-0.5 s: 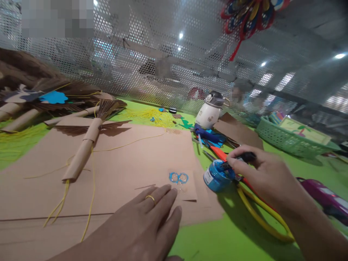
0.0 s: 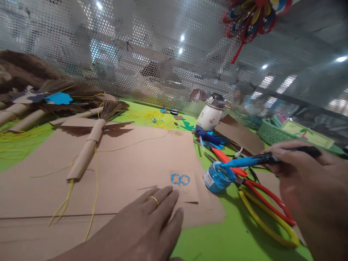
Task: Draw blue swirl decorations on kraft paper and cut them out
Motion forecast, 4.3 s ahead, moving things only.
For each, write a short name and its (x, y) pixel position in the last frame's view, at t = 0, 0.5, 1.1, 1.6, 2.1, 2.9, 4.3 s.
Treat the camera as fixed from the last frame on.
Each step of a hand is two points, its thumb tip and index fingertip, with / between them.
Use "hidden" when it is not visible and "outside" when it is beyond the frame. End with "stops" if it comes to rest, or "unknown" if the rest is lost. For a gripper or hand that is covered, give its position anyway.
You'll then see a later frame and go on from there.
black pen with blue paint-covered tip: (270, 158) (244, 167) (214, 177) (215, 177) (217, 177) (219, 178) (211, 179)
left hand: (182, 255)/(181, 215) (187, 256)/(182, 218) (189, 258)/(181, 216) outside/(181, 220) (188, 257)/(182, 216) stops

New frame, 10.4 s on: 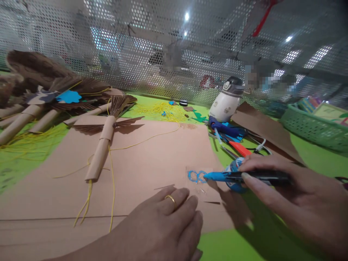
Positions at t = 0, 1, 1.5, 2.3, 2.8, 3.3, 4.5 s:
right hand: (246, 177)/(243, 172) (242, 180)/(240, 174) (241, 177)/(239, 171) (242, 176)/(238, 173) (242, 177)/(238, 173) (240, 176)/(236, 174) (239, 181)/(234, 177)

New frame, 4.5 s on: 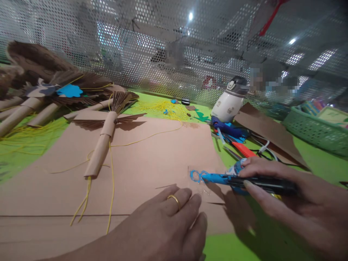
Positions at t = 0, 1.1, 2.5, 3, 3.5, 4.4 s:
black pen with blue paint-covered tip: (248, 183) (254, 179) (261, 176) (252, 172) (271, 168) (258, 166)
left hand: (205, 234)/(201, 218) (207, 238)/(206, 210) (201, 236)/(202, 221) (203, 243)/(200, 221) (203, 246)/(202, 222) (197, 243)/(201, 223)
right hand: (244, 183)/(238, 178) (254, 177)/(248, 173) (260, 169)/(254, 173) (251, 171)/(246, 166) (272, 166)/(272, 164) (258, 158)/(257, 164)

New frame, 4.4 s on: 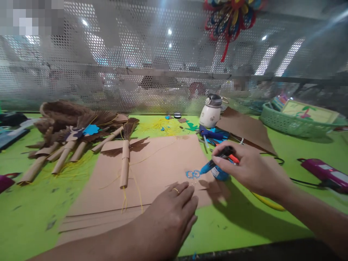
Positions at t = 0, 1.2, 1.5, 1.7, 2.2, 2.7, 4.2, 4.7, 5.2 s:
black pen with blue paint-covered tip: (216, 161) (209, 170) (206, 170) (206, 169) (203, 170) (203, 172) (253, 145) (233, 153) (243, 152)
right hand: (215, 157)/(216, 160) (211, 169)/(209, 171) (208, 170)/(205, 171) (207, 169)/(205, 169) (204, 172)/(202, 171) (207, 174)/(203, 173) (252, 140)/(252, 142) (230, 150)/(230, 155) (235, 151)/(234, 152)

